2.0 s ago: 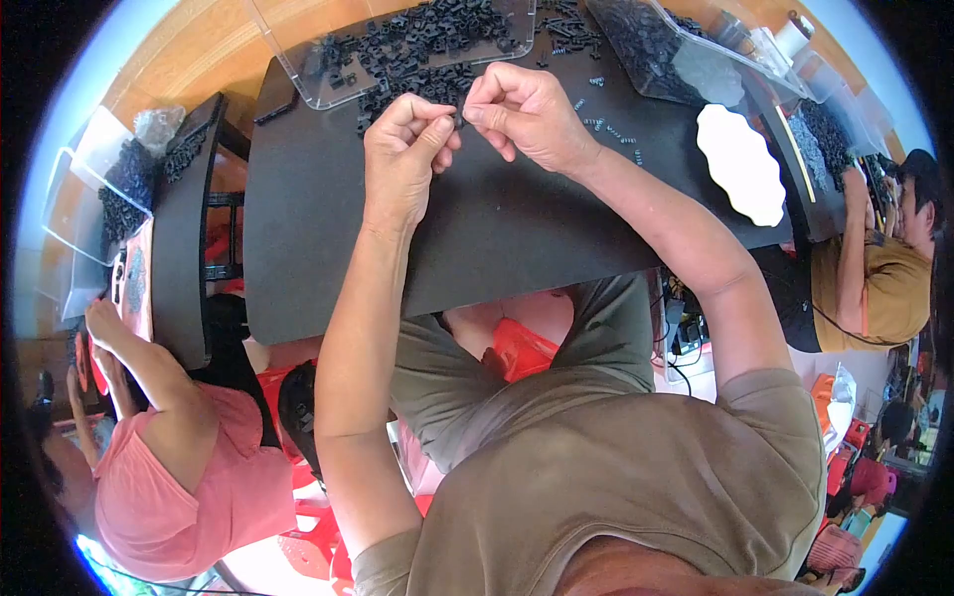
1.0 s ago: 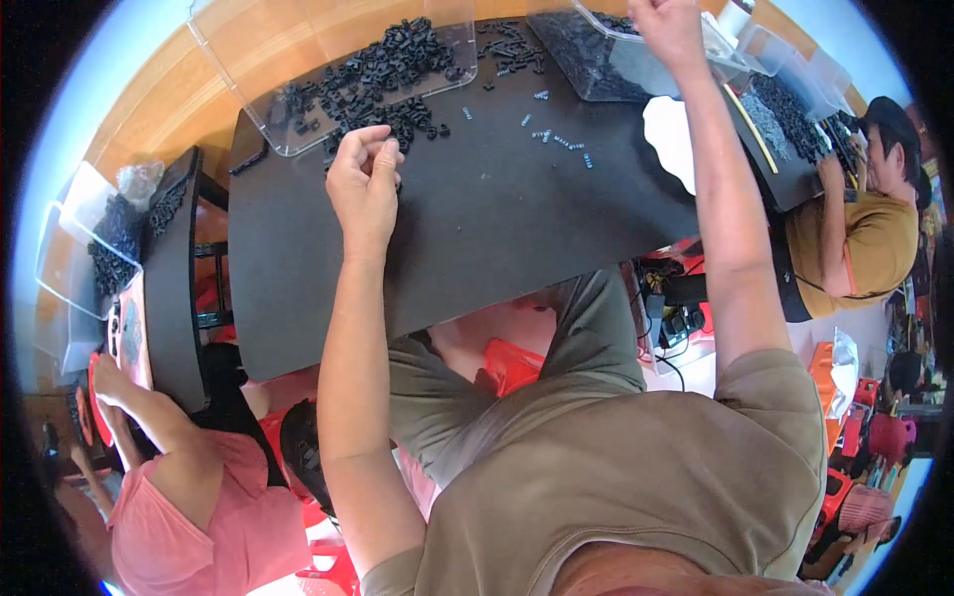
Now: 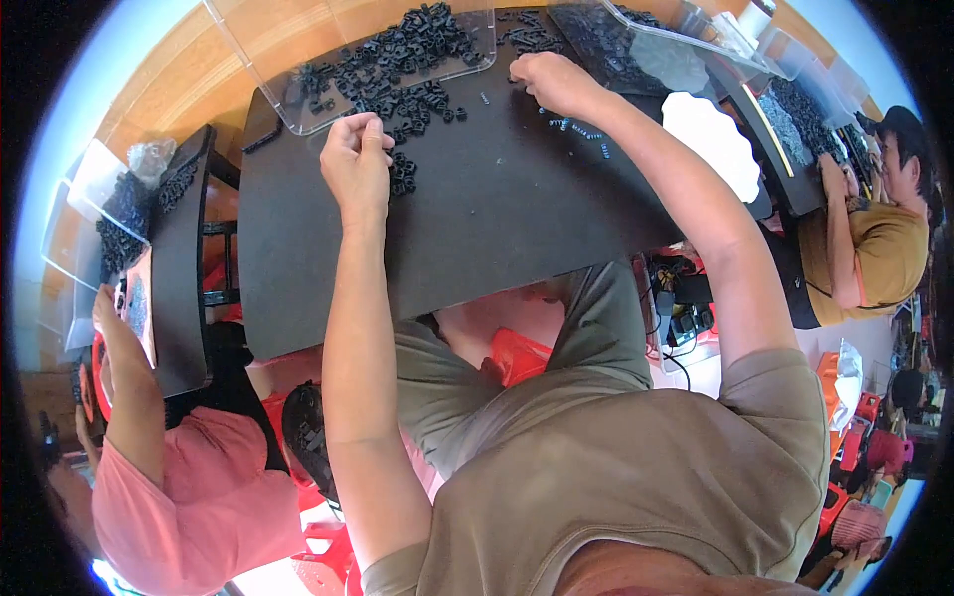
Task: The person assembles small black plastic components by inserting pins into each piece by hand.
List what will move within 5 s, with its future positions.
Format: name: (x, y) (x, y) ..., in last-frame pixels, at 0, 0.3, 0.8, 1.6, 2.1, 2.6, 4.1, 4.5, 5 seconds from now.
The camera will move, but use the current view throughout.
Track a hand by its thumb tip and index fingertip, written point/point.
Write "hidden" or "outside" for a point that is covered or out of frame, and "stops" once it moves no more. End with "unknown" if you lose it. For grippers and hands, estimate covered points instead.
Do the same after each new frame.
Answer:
left hand: (375, 123)/(377, 120) (340, 126)/(343, 122) (356, 123)/(357, 122) (409, 133)/(407, 124) (408, 131)/(409, 122) (423, 132)/(426, 124) (393, 121)/(400, 113) (409, 124)/(418, 119) (413, 123)/(420, 120)
right hand: (533, 86)/(523, 81) (487, 102)/(478, 103) (424, 128)/(425, 116) (536, 69)/(531, 61) (524, 87)/(523, 80) (484, 96)/(479, 96) (470, 125)/(471, 114) (438, 108)/(438, 110) (441, 115)/(451, 120)

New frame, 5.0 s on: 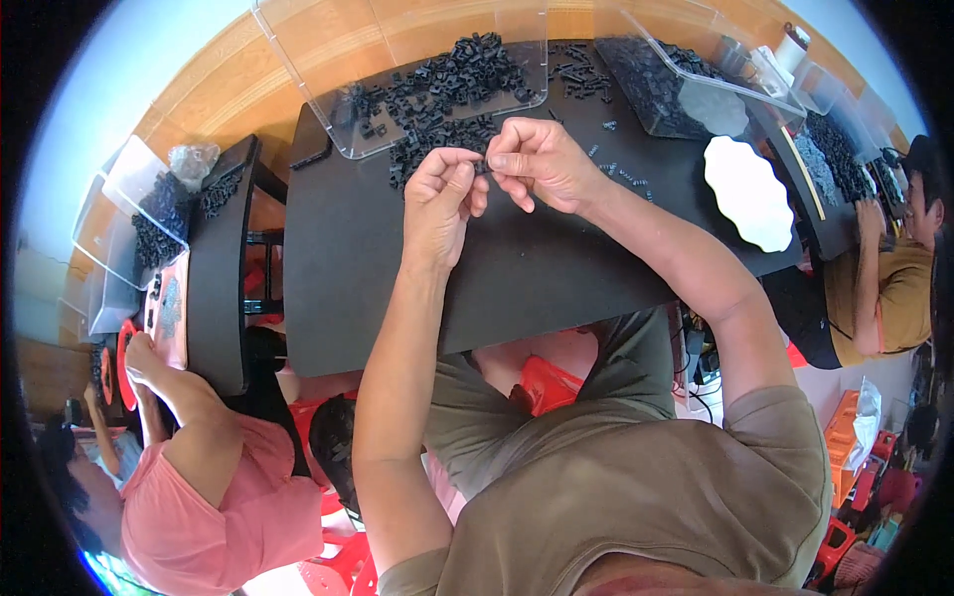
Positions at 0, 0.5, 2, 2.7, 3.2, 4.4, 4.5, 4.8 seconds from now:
heap of black plastic parts: (455, 77) (455, 77) (455, 77) (455, 77) (455, 77) (478, 67) (478, 66) (493, 74)
left hand: (468, 162)/(474, 158) (474, 172)/(473, 173) (442, 155)/(440, 150) (407, 158)/(407, 158) (372, 170)/(362, 158) (452, 76)/(443, 54) (455, 72)/(446, 49) (491, 59)/(480, 35)
right hand: (496, 157)/(505, 162) (485, 175)/(505, 173) (724, 58)/(722, 50) (505, 151)/(501, 141) (530, 149)/(525, 137) (539, 133)/(538, 126) (539, 134)/(539, 128) (540, 136)/(544, 133)

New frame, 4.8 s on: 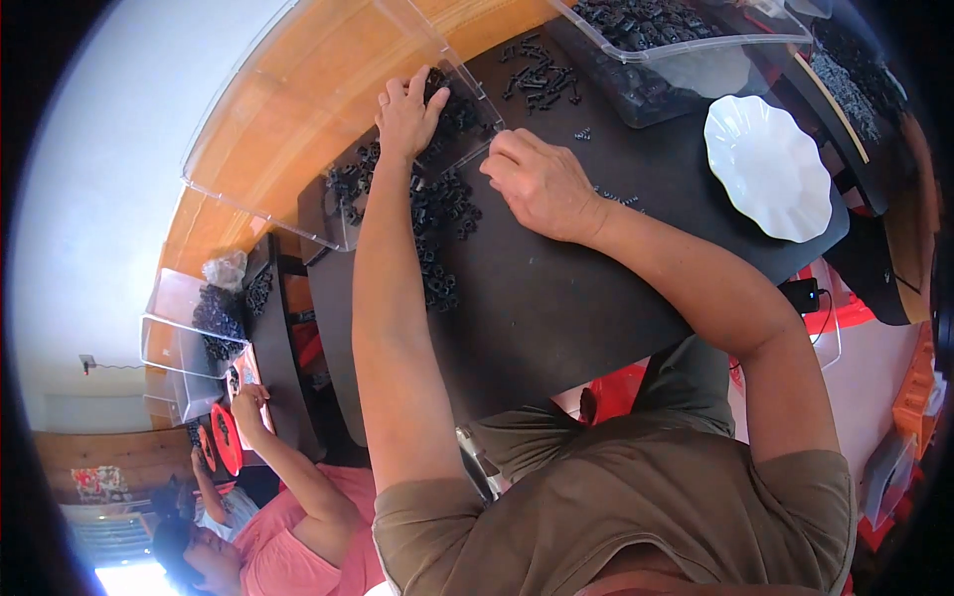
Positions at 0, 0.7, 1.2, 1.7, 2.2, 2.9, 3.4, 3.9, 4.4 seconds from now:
heap of black plastic parts: (443, 116) (440, 174) (446, 191) (452, 191) (423, 197) (447, 207) (445, 208) (453, 232) (437, 228)
left hand: (440, 94)/(421, 71) (461, 147)/(449, 127) (432, 126)/(427, 106) (463, 113)/(447, 101) (366, 155)/(351, 150) (403, 174)/(397, 155) (423, 142)/(424, 131) (412, 211)/(415, 179) outside
right hand: (501, 183)/(502, 178) (503, 170)/(500, 162) (510, 159)/(501, 154) (505, 169)/(502, 161) (503, 163)/(501, 155) (506, 160)/(507, 154) (515, 148)/(506, 144) (514, 127)/(507, 122) (534, 119)/(528, 114)

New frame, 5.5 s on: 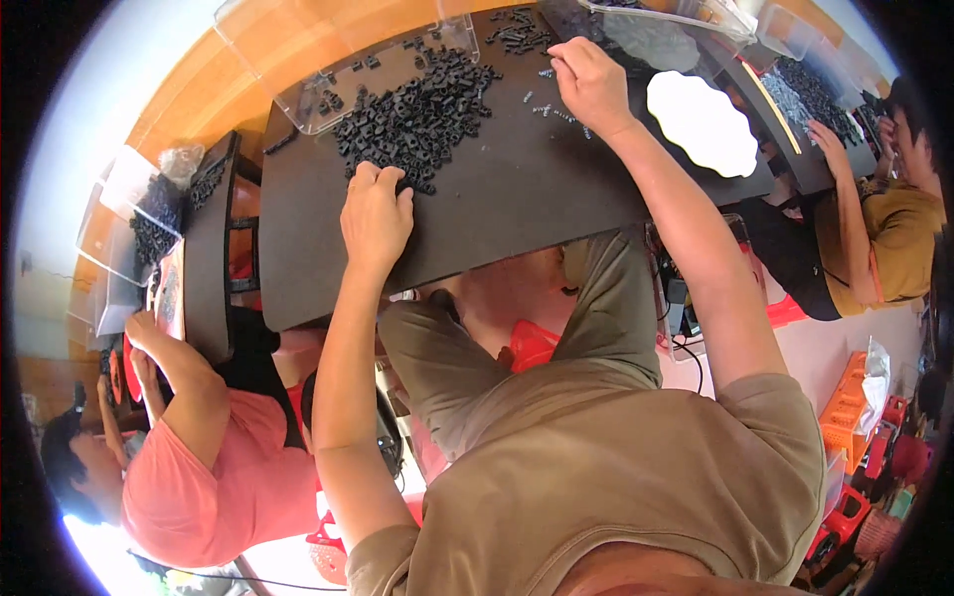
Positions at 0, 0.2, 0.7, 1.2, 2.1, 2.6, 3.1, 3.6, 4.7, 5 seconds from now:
small black plastic component: hidden hidden (417, 122) (418, 122) (406, 129) (380, 152) (408, 155) (412, 153) (418, 175) (421, 173)
left hand: (405, 193)/(399, 179) (400, 183)/(395, 174) (418, 129)/(421, 118) (413, 125)/(423, 114) (402, 131)/(403, 124) (376, 155)/(381, 149) (398, 157)/(406, 151) (403, 157)/(407, 154) (415, 174)/(413, 177) (418, 172)/(414, 176)
right hand: (557, 62)/(556, 56) (553, 64)/(554, 59) (526, 90)/(522, 85) (512, 95)/(514, 92) (412, 129)/(422, 128) (439, 175)/(439, 165) (422, 134)/(421, 137) (422, 137)/(424, 140) (422, 183)/(440, 177) (427, 180)/(442, 171)

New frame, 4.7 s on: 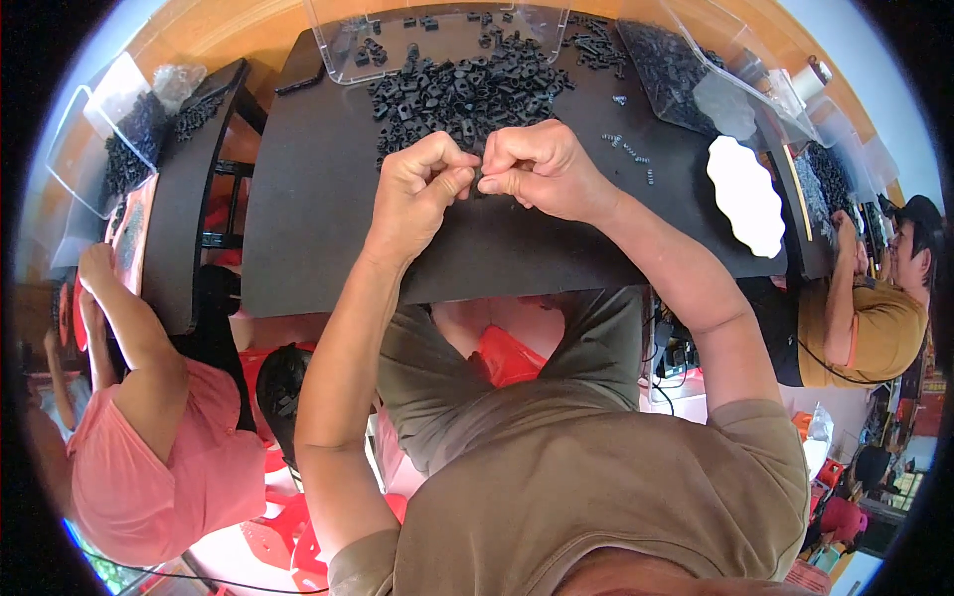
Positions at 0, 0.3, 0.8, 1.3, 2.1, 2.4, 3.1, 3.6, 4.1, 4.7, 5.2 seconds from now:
small black plastic component: (477, 173) (482, 172) (483, 162) (492, 159) (736, 32) hidden hidden hidden hidden hidden hidden
left hand: (471, 170)/(469, 174) (476, 170)/(472, 174) (482, 159)/(475, 163) (487, 150)/(471, 120) (448, 127)/(452, 119) (424, 129)/(428, 129) (446, 138)/(447, 127) (451, 140)/(456, 135) (459, 141)/(463, 131) (464, 146)/(471, 129) (466, 146)/(472, 130)
right hand: (482, 185)/(506, 184) (489, 183)/(508, 178) (491, 175)/(502, 162) (495, 177)/(473, 154) (718, 36)/(725, 15) (672, 49)/(673, 35) (490, 144)/(491, 135) (582, 104)/(583, 99) (604, 126)/(607, 125) (490, 136)/(495, 139) (477, 141)/(494, 147)

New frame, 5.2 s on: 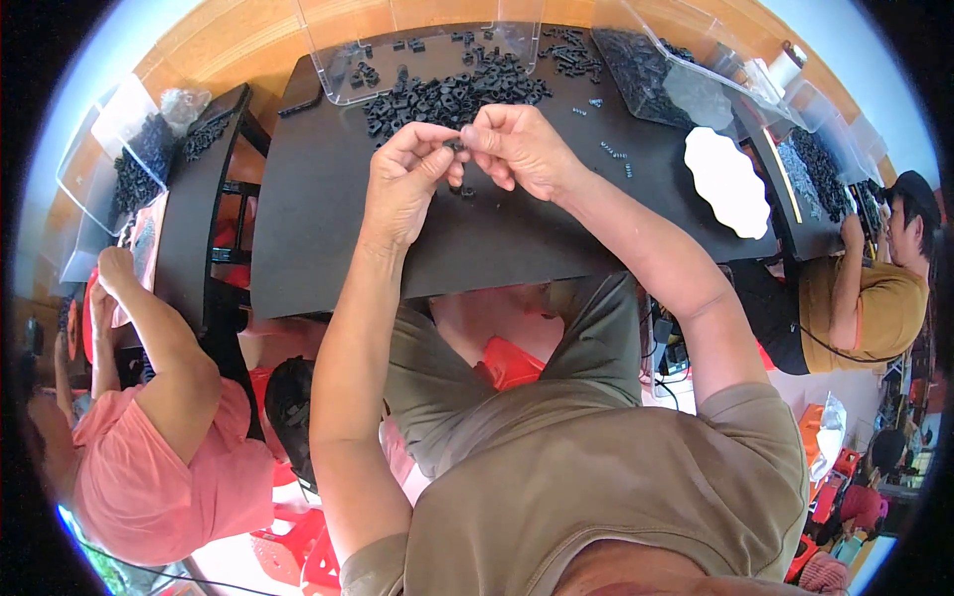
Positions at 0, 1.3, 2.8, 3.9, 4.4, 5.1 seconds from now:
right hand: (462, 147)/(479, 152) (485, 134)/(492, 147) (707, 30)/(709, 29) (593, 106)/(586, 101) (549, 97)/(544, 91) (541, 104)/(539, 96)

